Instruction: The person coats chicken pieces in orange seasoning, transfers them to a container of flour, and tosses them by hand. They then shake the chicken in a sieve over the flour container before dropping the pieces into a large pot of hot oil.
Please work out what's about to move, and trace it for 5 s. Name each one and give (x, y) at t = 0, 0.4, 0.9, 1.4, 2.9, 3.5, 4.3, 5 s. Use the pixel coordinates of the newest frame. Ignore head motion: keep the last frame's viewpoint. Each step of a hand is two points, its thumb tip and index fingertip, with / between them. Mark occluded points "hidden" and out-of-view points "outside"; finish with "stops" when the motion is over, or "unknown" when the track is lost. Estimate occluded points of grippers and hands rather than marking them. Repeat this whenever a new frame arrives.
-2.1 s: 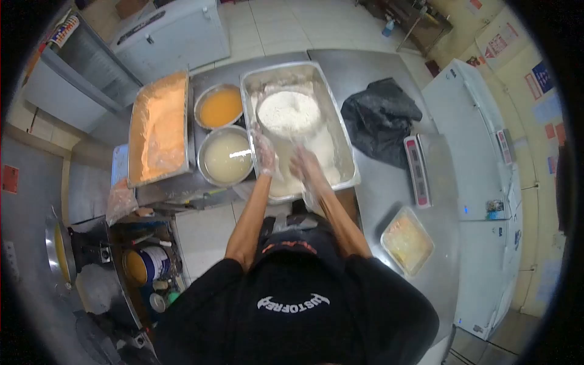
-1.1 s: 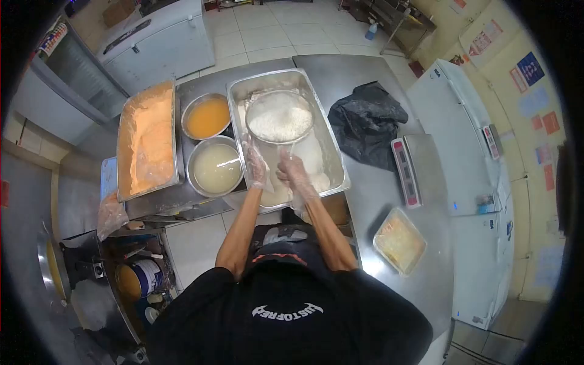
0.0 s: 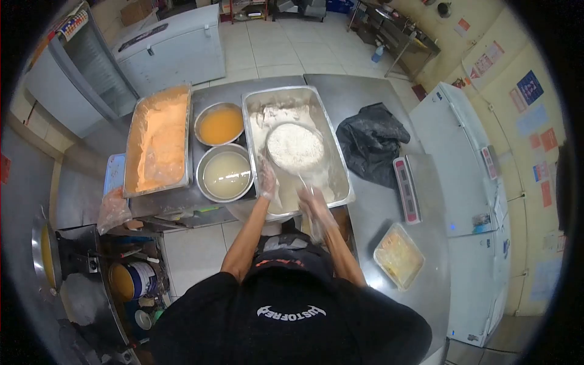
right hand: (300, 190)/(303, 197) (294, 191)/(296, 196) (295, 191)/(298, 196) (295, 186)/(294, 188) (293, 179)/(291, 182) (294, 180)/(292, 183) (297, 191)/(294, 192) (298, 195)/(294, 197)

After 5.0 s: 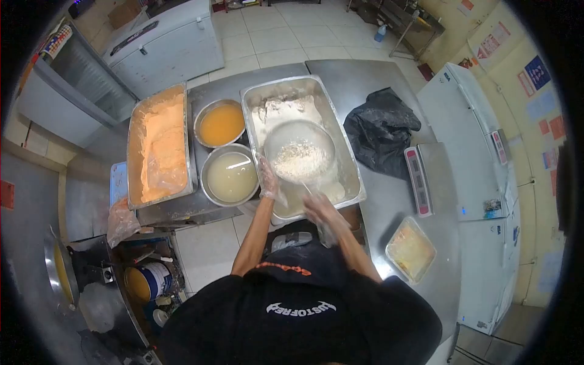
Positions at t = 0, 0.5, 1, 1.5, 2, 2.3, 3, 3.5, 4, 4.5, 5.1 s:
round wire-handled flour sieve: (299, 151) (304, 156) (308, 163) (304, 159) (296, 150) (302, 148) (311, 125) (322, 177) (411, 343) (399, 349) (401, 348)
left hand: (269, 166)/(259, 156) (271, 171)/(260, 159) (274, 166)/(264, 153) (263, 163)/(262, 149) (265, 158)/(255, 146) (272, 157)/(264, 143) (273, 150)/(261, 138) (258, 167)/(258, 151) (340, 292)/(356, 273) (393, 240)/(398, 237) (432, 221)/(433, 211)
right hand: (307, 203)/(303, 204) (315, 204)/(312, 205) (319, 206)/(310, 206) (314, 205)/(311, 209) (308, 198)/(305, 201) (314, 189)/(310, 194) (326, 173)/(321, 177) (331, 227)/(330, 230) outside (376, 344)/(373, 345) (388, 348)/(383, 349)

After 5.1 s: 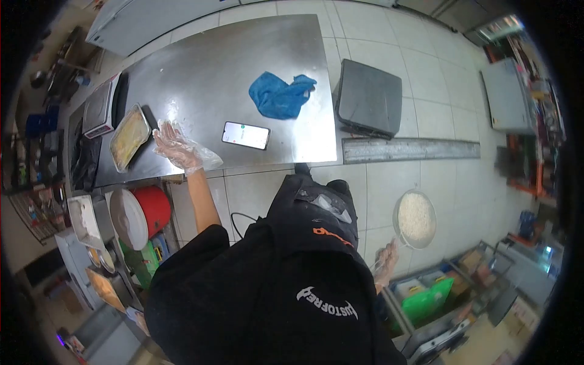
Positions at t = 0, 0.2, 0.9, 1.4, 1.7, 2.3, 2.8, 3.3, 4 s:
round wire-handled flour sieve: (415, 219) (429, 181) (392, 95) (384, 101) (376, 100) (380, 102) (391, 105) (389, 104) (75, 241)
left hand: (156, 151)/(157, 131) (155, 163)/(154, 142) (256, 213)/(238, 189) (307, 306)/(280, 295) (323, 347)/(303, 340) (315, 349)/(295, 349) (295, 359)/(281, 355) (230, 353)/(217, 345) (192, 364)/(184, 360)
right hand: (394, 242)/(390, 250) (412, 211)/(409, 212) (412, 128)/(418, 129) (390, 129)/(390, 130) (383, 128)/(383, 128) (386, 131)/(387, 132) (393, 135)/(392, 135) (399, 137)/(399, 136) (97, 248)/(102, 243)

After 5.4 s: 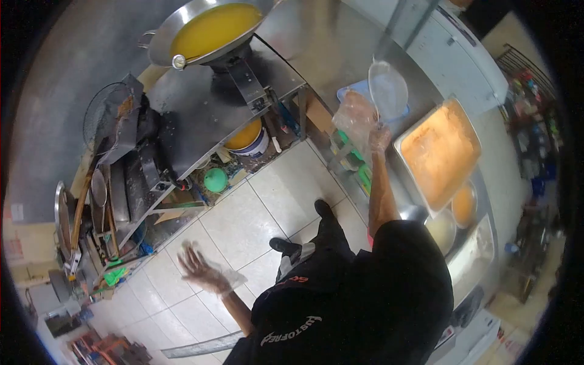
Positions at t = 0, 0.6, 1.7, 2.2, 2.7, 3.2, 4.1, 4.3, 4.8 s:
round wire-handled flour sieve: (388, 90) (330, 202) hidden hidden hidden hidden hidden hidden hidden
metal mesh frying skimmer: (99, 188) (99, 188) (99, 188) (99, 188) (94, 193) (51, 210) (62, 207) (59, 194) (66, 209)
left hand: (184, 278)/(182, 253) (167, 268)/(171, 247) (194, 265)/(199, 249) (146, 356)/(142, 346) (114, 337)/(111, 329) (90, 316)/(89, 308) (84, 313)/(83, 307) (85, 313)/(85, 307) unknown
right hand: (376, 123)/(380, 126) (336, 242)/(339, 238) (333, 218)/(336, 216) (141, 272)/(143, 267) (92, 242)/(95, 241) (63, 260)/(65, 257) (61, 245)/(62, 241) (58, 239)/(58, 234) (60, 249)/(60, 247)

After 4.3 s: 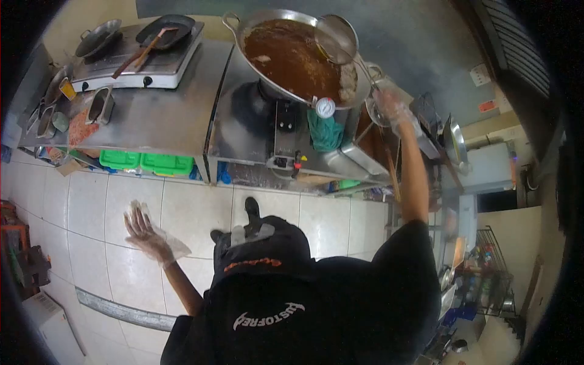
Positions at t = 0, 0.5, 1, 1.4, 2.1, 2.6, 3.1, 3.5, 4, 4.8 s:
metal mesh frying skimmer: (336, 39) (322, 59) (299, 50) (294, 47) (299, 39) (379, 51) (379, 110) hidden hidden hidden
right hand: (379, 96)/(383, 96) (355, 95)/(355, 95) (340, 75)/(336, 82) (332, 70)/(330, 78) (317, 71)/(322, 72) (381, 87)/(376, 97) (378, 126)/(372, 126) (273, 164)/(280, 161) (286, 164)/(292, 171) (283, 165)/(291, 173)

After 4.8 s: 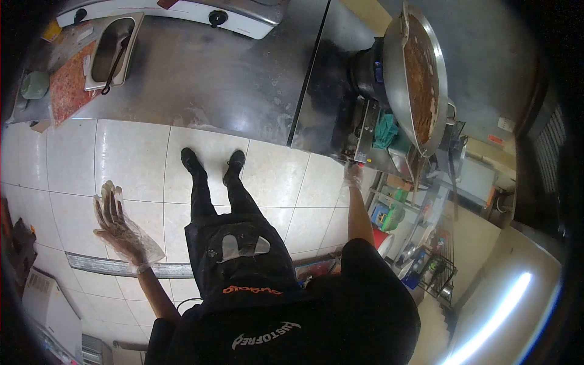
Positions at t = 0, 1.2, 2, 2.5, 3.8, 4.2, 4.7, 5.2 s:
right hand: (347, 161)/(350, 169) (347, 163)/(348, 166) (347, 161)/(347, 167) (348, 162)/(343, 166) (348, 164)/(349, 171) (343, 167)/(343, 176) (337, 262)/(326, 261) (371, 274)/(367, 276)

